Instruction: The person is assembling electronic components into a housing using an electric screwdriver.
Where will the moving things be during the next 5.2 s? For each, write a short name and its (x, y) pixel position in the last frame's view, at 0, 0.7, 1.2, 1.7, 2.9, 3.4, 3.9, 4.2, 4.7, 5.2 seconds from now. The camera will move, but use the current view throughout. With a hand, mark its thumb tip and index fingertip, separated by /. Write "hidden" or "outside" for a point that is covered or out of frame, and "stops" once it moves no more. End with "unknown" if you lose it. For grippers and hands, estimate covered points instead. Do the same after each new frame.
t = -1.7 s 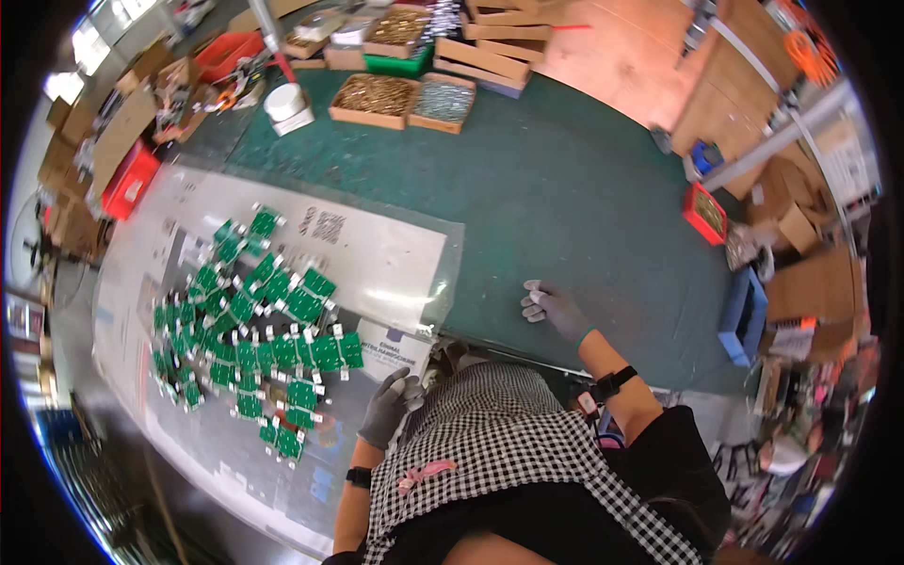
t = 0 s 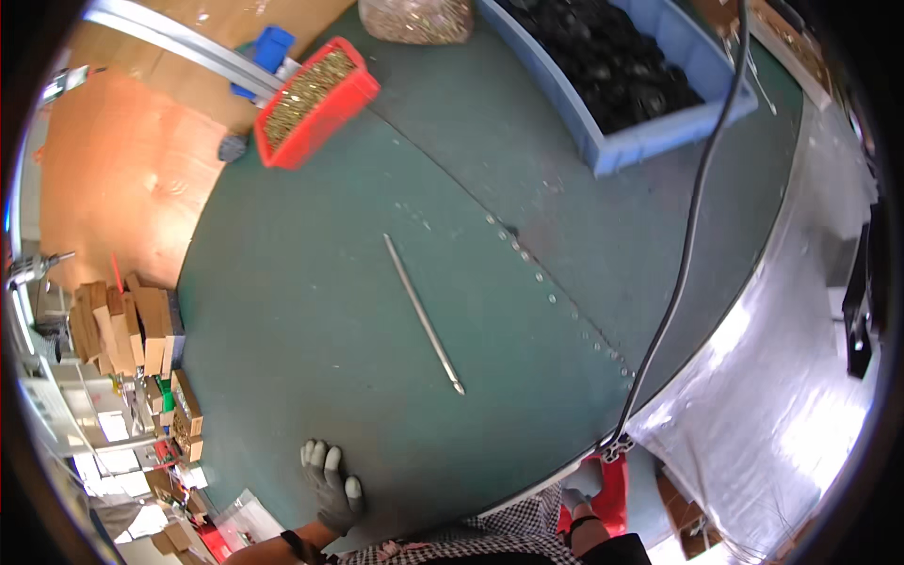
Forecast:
blue cord with metal clip: hidden (592, 408) (574, 419) (590, 468) (536, 429) (552, 435) (557, 449) (559, 475) (561, 544) (561, 544)
left hand: (352, 480)/(329, 451) (349, 505)/(331, 487) (330, 526)/(310, 508) (386, 541)/(388, 526) (425, 483)/(435, 476) (424, 488)/(433, 481) (425, 484)/(429, 482) (427, 528)/(440, 505) outside/(412, 533) outside/(400, 546)
right hand: (562, 498)/(568, 498) (625, 474)/(612, 468) (605, 485)/(589, 470) (621, 521)/(620, 514) (459, 473)/(466, 469) (456, 464)/(472, 474) (456, 466)/(469, 472) (519, 530)/(514, 502) unknown

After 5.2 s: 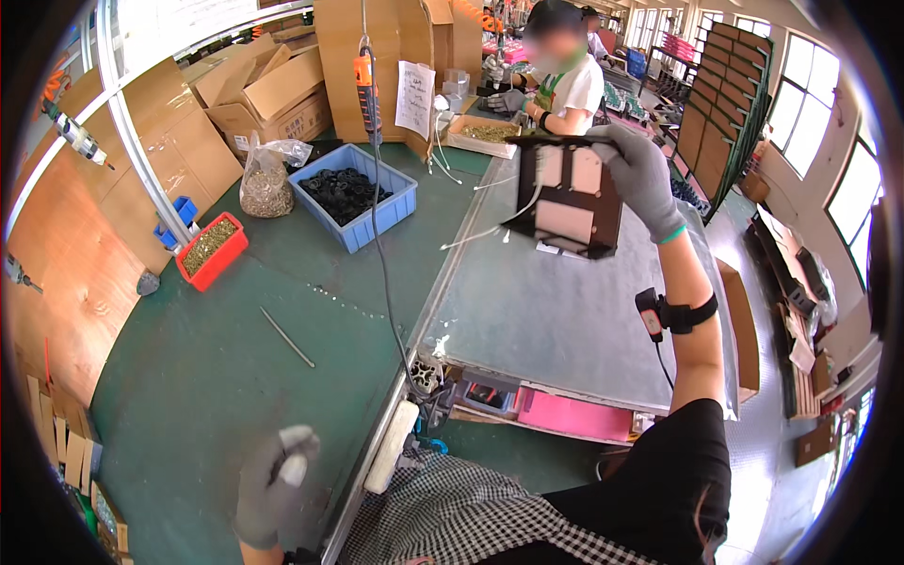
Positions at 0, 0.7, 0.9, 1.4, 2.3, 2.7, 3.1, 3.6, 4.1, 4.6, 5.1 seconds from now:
black metal housing with white cable: (565, 195) (218, 497) (233, 530) (238, 528) (230, 517) (219, 523) (221, 530) stops
black metal housing with white cable: (576, 203) (579, 201) (579, 190) (297, 272) (284, 409) (278, 429) (262, 439) (267, 452) stops
green circuit board with red capacitors: hidden hidden hidden hidden hidden hidden hidden hidden hidden outside (201, 533)
left hand: (307, 469)/(299, 430) (182, 510)/(184, 515) (203, 546)/(212, 554) (205, 548)/(203, 541) (200, 538)/(194, 532) (273, 551)/(255, 538) (223, 562)/(196, 548) unknown
right hand: (601, 147)/(595, 135) (540, 177)/(549, 171) (560, 158)/(566, 158) (359, 245)/(351, 234) (278, 362)/(261, 345) (285, 401)/(269, 385) (276, 407)/(258, 390) (232, 341)/(224, 327) (162, 410)/(142, 397) outside (183, 514)/(168, 495)

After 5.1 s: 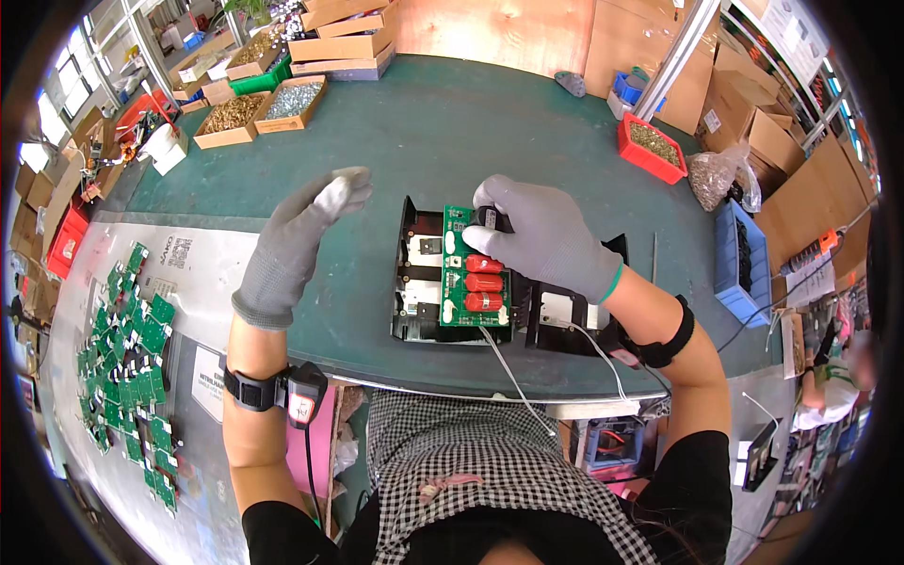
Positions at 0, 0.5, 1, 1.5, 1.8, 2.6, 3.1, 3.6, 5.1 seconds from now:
green circuit board with red capacitors: (476, 268) (458, 265) stops
green circuit board with red capacitors: hidden hidden (142, 343) (147, 342) (172, 315) (615, 262) (594, 269) (585, 276) (580, 279)
orange electric screwdriver: (808, 256) (808, 256) (808, 256) (808, 256) (808, 256) (808, 256) (808, 256) (808, 256) (795, 224)
left hand: (347, 188)/(363, 179) (238, 253)/(261, 240) (237, 335)/(239, 319) (163, 336)/(158, 336) (170, 319)/(173, 325) (518, 260)/(513, 273) (391, 205)/(400, 208) (400, 196)/(406, 201) (345, 285)/(350, 273)
right hand: (477, 233)/(489, 206) (456, 236)/(468, 219) (461, 234)/(472, 217) (446, 203)/(448, 172) (426, 223)/(414, 198) (592, 245)/(594, 211) (582, 255)/(584, 245) (576, 268)/(578, 254) (834, 208)/(823, 191)

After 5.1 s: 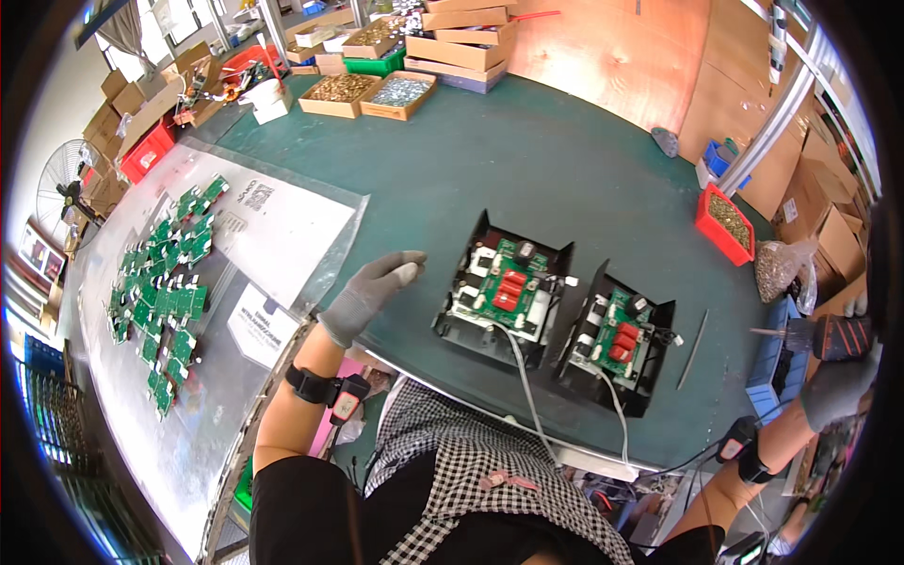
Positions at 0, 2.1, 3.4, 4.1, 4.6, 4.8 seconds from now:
orange electric screwdriver: (840, 336) (819, 330) (785, 253) (820, 395) (834, 427) (804, 375)
cardboard tray of brass screws: (371, 37) (385, 36) (415, 159) (410, 142) stops
handful of brass screws: hidden hidden hidden (416, 132) (435, 223) (422, 224)
left hand: (413, 267)/(422, 259) (372, 56)/(374, 62) (368, 152)/(376, 136) (433, 133)/(427, 132) (454, 213)/(450, 208) (434, 202)/(436, 199)

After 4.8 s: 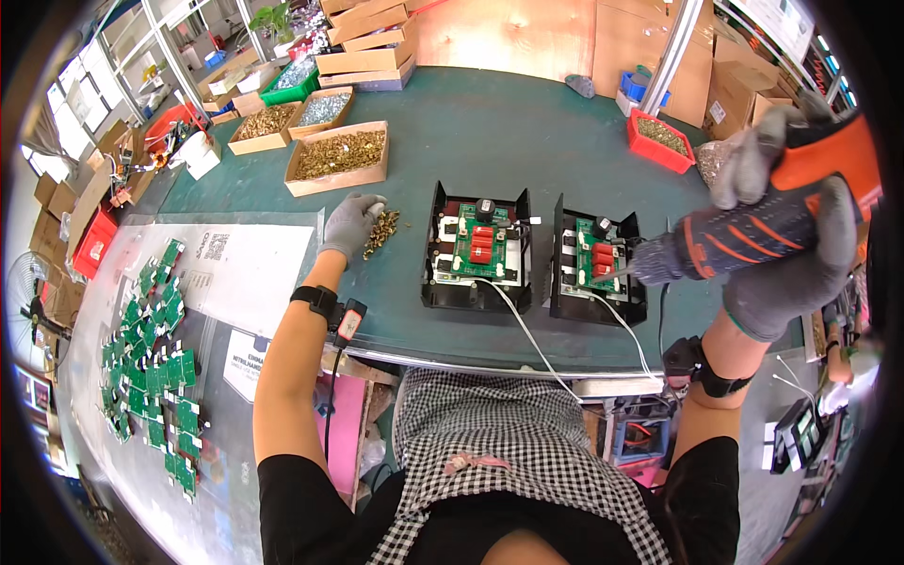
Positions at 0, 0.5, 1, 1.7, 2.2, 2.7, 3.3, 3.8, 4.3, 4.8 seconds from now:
orange electric screwdriver: (770, 209) (578, 60) (570, 68) (508, 81) (501, 83) (495, 84) (535, 75) (630, 91) (627, 75) (628, 80)
brass screw: hidden (400, 205) (452, 209) hidden hidden hidden hidden hidden hidden hidden
brass screw: hidden hidden hidden hidden hidden hidden (411, 221) (483, 198) (500, 192) (497, 197)
left hand: (383, 203)/(384, 201) (423, 203)/(408, 194) (472, 225)/(449, 203) (476, 210)/(501, 186) (489, 212)/(509, 200) (489, 218)/(507, 205) (414, 222)/(420, 210) (479, 202)/(489, 178) (504, 206)/(515, 172) (501, 208)/(509, 179)
right hand: (843, 202)/(795, 93) (559, 64)/outside (547, 61)/(540, 23) (462, 115)/(475, 64) (448, 126)/(454, 83) (439, 123)/(451, 95) (514, 75)/(513, 30) (659, 87)/(635, 23) (655, 78)/(635, 19) (592, 94)/(593, 41)

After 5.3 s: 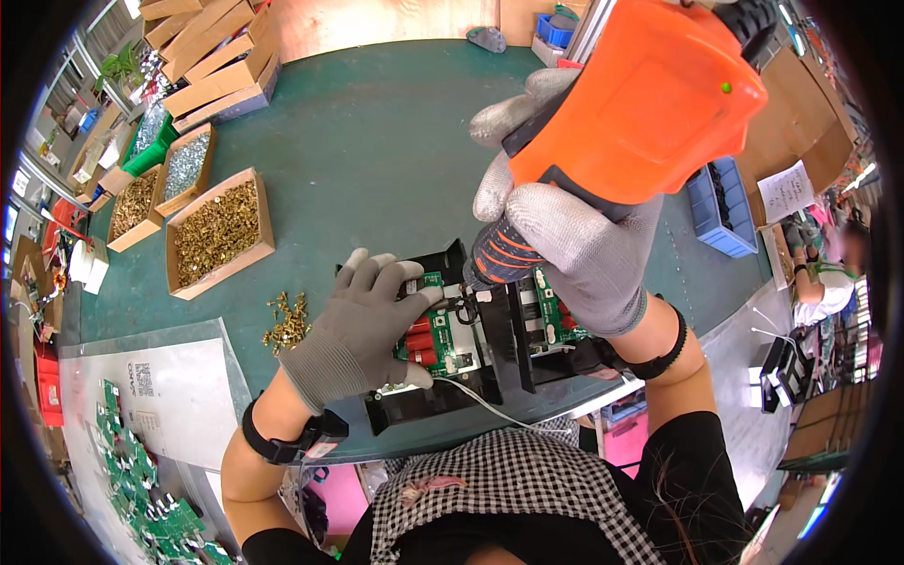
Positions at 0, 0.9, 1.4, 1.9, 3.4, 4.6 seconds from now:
orange electric screwdriver: (614, 134) (542, 140) (667, 189) (797, 247) (705, 173) (649, 166)
brass screw: hidden hidden (302, 302) (518, 280) hidden hidden
left hand: (428, 381)/(431, 292) (419, 377)/(431, 308) (305, 290)/(294, 283) (504, 285)/(521, 255) (539, 259)/(562, 230) (478, 211)/(491, 185)
right hand: (513, 196)/(519, 83) (446, 224)/(450, 135) (677, 215)/(628, 47) (862, 272)/(852, 141) (627, 217)/(640, 131) (596, 209)/(595, 123)

